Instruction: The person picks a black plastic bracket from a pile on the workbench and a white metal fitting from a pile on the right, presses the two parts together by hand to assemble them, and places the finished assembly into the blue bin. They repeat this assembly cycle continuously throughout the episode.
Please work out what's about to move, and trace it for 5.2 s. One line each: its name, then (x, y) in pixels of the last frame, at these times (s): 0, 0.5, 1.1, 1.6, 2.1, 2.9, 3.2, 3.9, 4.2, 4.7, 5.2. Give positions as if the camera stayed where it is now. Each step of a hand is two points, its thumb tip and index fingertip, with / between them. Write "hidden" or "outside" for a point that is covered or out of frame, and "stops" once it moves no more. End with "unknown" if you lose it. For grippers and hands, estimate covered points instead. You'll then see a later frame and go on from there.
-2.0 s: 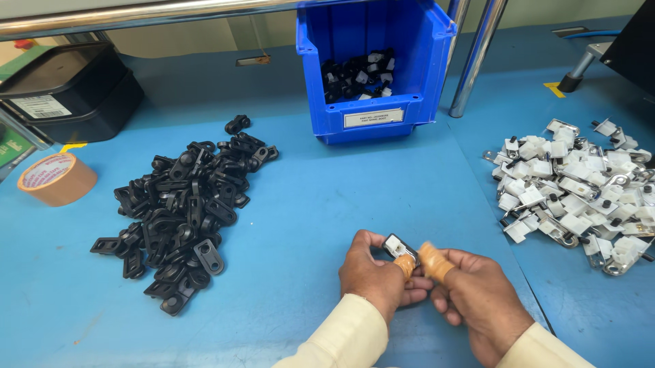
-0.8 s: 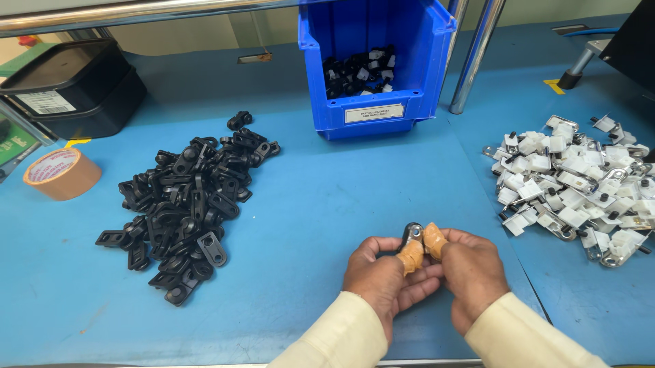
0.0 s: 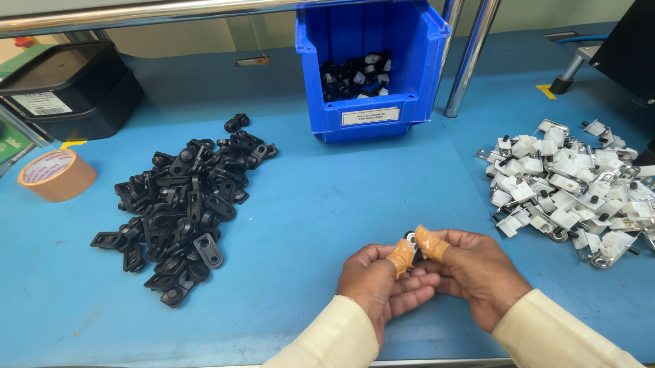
black bracket with white metal fitting: (410, 246) (411, 247) (411, 246) (411, 250) (406, 245) (398, 102) hidden hidden hidden hidden hidden
black plastic bracket: hidden hidden hidden hidden hidden hidden hidden (268, 153) (331, 206) (360, 234) (362, 237)
white metal fitting: (512, 222) (512, 222) (512, 222) (512, 222) (512, 222) hidden hidden (526, 222) (462, 237) (443, 238) (439, 247)
left hand: (401, 255)/(406, 253) (408, 251)/(402, 259) (408, 247)/(402, 259) (413, 271)/(394, 244) (404, 259)/(400, 249) (373, 275)/(368, 262) (288, 237)/(286, 230) (266, 164)/(257, 147) (331, 188)/(318, 192) (362, 252)/(355, 239) (357, 248)/(354, 234)
right hand: (427, 236)/(422, 246) (433, 224)/(420, 243) (433, 257)/(416, 231) (427, 234)/(420, 237) (428, 234)/(421, 241) (424, 126)/(417, 120) (469, 217)/(466, 201) (533, 243)/(542, 221) (469, 254)/(470, 228) (452, 248)/(453, 216) (439, 258)/(448, 234)

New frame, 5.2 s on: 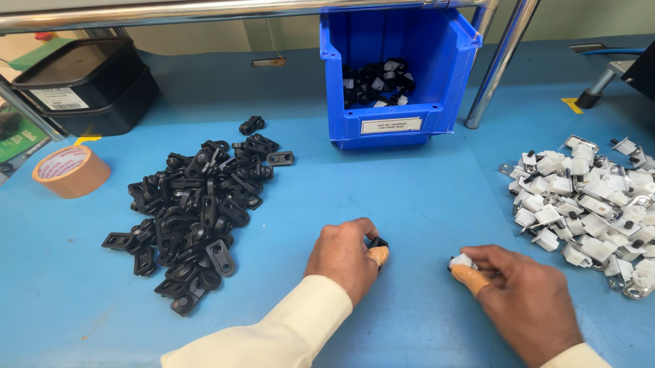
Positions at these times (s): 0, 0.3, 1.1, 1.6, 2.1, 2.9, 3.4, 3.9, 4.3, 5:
black plastic bracket: (378, 246) (411, 260) (413, 261) (415, 264) (406, 265) (404, 261) (404, 259) (412, 268) (418, 268) (404, 254)
white metal fitting: (462, 263) (453, 247) (425, 256) (420, 258) (415, 265) (409, 249) (408, 247) (409, 248) (416, 255) (413, 252)
left hand: (373, 258)/(370, 243) (410, 250)/(396, 252) (403, 266)/(399, 276) (399, 265)/(402, 278) (397, 263)/(400, 270) (393, 274)/(401, 280) (398, 266)/(399, 273) (391, 253)/(396, 253) (402, 269)/(409, 263) (411, 271)/(400, 243)
right hand: (457, 272)/(467, 248) (457, 261)/(456, 242) (436, 277)/(432, 245) (430, 274)/(424, 246) (439, 277)/(412, 255) (430, 256)/(407, 244) (425, 257)/(399, 238) (417, 250)/(403, 239) (420, 244)/(408, 235) (426, 234)/(426, 254)

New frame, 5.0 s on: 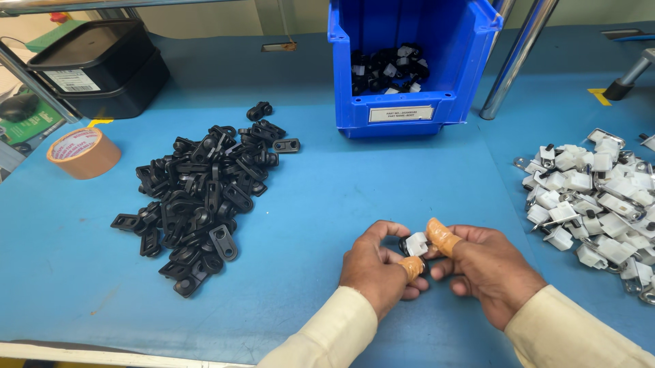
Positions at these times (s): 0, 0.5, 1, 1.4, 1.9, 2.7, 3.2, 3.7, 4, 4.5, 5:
black plastic bracket: (407, 246) (423, 251) (422, 257) (426, 266) (413, 255) (426, 260) (425, 258) (428, 264) (434, 248) (441, 238) (442, 235)
white metal fitting: (417, 244) (418, 247) (417, 252) (420, 261) (417, 254) (423, 255) (424, 253) (427, 268) (441, 249) (443, 239) (444, 233)
left hand: (413, 264)/(404, 235) (421, 262)/(419, 232) (420, 271)/(417, 237) (426, 276)/(421, 245) (422, 271)/(417, 245) (423, 272)/(415, 244) (422, 275)/(417, 244) (433, 280)/(423, 261) (427, 264)/(428, 252) (439, 257)/(434, 249) (430, 262)/(434, 246)
right hand: (432, 226)/(431, 247) (438, 242)/(439, 253) (433, 247)/(435, 260) (434, 251)/(440, 267) (455, 282)/(434, 249) (463, 274)/(443, 260) (456, 274)/(440, 262) (455, 266)/(443, 264) (457, 231)/(452, 229) (469, 247)/(458, 237) (459, 247)/(448, 243)

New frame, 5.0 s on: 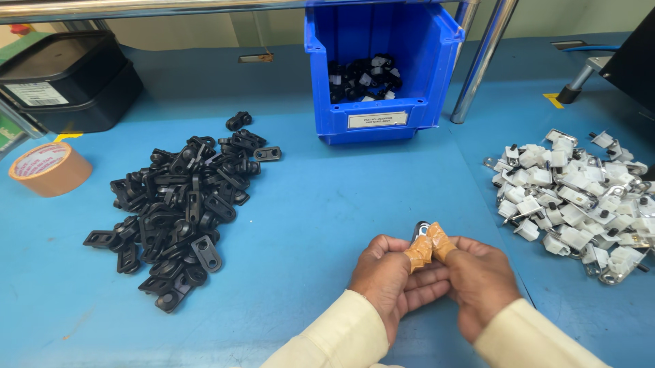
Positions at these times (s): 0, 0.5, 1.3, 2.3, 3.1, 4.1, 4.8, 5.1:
black plastic bracket: (421, 235) (420, 248) (425, 260) (420, 252) (416, 246) (417, 255) hidden hidden
white metal fitting: (423, 233) (423, 246) (423, 264) (420, 250) (417, 243) (415, 251) hidden hidden
black plastic bracket: hidden hidden hidden hidden hidden hidden (251, 166) (295, 178)
left hand: (411, 262)/(414, 246) (408, 267)/(410, 257) (428, 271)/(412, 264) (400, 267)/(408, 258) (404, 263)/(405, 252) (412, 264)/(404, 253) (249, 172)/(248, 154) (295, 167)/(280, 159)
right hand: (437, 246)/(427, 243) (442, 239)/(433, 248) (446, 237)/(435, 249) (442, 266)/(428, 234) (422, 283)/(423, 258) (427, 236)/(421, 238) (434, 274)/(430, 265) (543, 224)/(552, 200)

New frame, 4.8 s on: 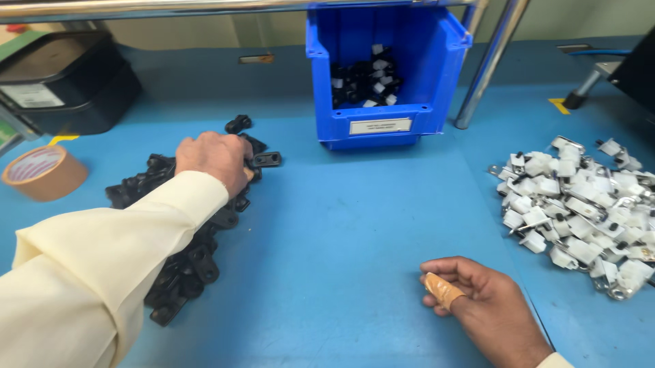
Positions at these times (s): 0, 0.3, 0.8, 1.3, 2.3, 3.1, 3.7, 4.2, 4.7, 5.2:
black plastic bracket: (251, 169) (296, 182) (384, 254) (389, 263) (393, 262) (400, 264) (407, 260) (406, 259) (404, 260) (412, 268)
white metal fitting: hidden hidden (495, 218) (448, 246) (432, 226) (441, 245) (420, 254) (413, 261) (411, 248) (407, 247)
left hand: (248, 175)/(247, 156) (296, 171)/(280, 162) (369, 244)/(367, 242) (375, 252)/(372, 253) (369, 263)/(372, 254) (384, 256)/(377, 260) (401, 273)/(390, 273) (395, 252)/(400, 264) (405, 279)/(398, 281) (405, 265)/(401, 275)
right hand: (437, 283)/(432, 272) (550, 232)/(559, 208) (493, 232)/(502, 206) (470, 239)/(454, 228) (455, 231)/(449, 206) (434, 253)/(441, 231) (419, 263)/(424, 237) (433, 269)/(413, 243) (413, 257)/(411, 241) (412, 248)/(403, 243)

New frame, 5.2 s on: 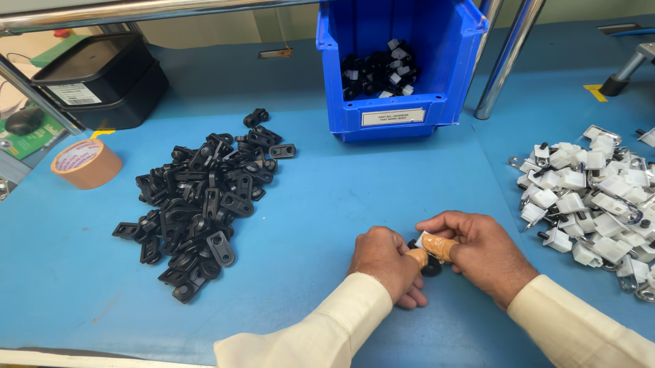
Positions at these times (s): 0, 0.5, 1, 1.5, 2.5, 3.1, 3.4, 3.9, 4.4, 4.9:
black plastic bracket: (427, 261) (427, 263) (417, 248) (422, 254) (421, 251) (417, 262) (444, 235) (450, 232) (445, 228) (441, 233)
white metal fitting: (423, 240) (424, 236) (420, 243) (416, 250) (420, 253) (433, 280) (448, 237) (455, 232) (447, 227) (443, 232)
left hand: (418, 258)/(414, 268) (406, 259)/(417, 264) (423, 270)/(402, 235) (417, 266)/(412, 237) (428, 269)/(424, 238) (409, 281)/(414, 256) (425, 251)/(433, 241) (444, 254)/(442, 244) (435, 256)/(443, 240) (435, 252)/(442, 246)
right hand: (428, 242)/(419, 236) (433, 244)/(427, 228) (428, 243)/(428, 235) (436, 242)/(432, 255) (443, 269)/(436, 269) (450, 272)/(438, 266) (472, 225)/(466, 224) (477, 250)/(466, 239) (469, 248)/(457, 247) (465, 242)/(454, 252)

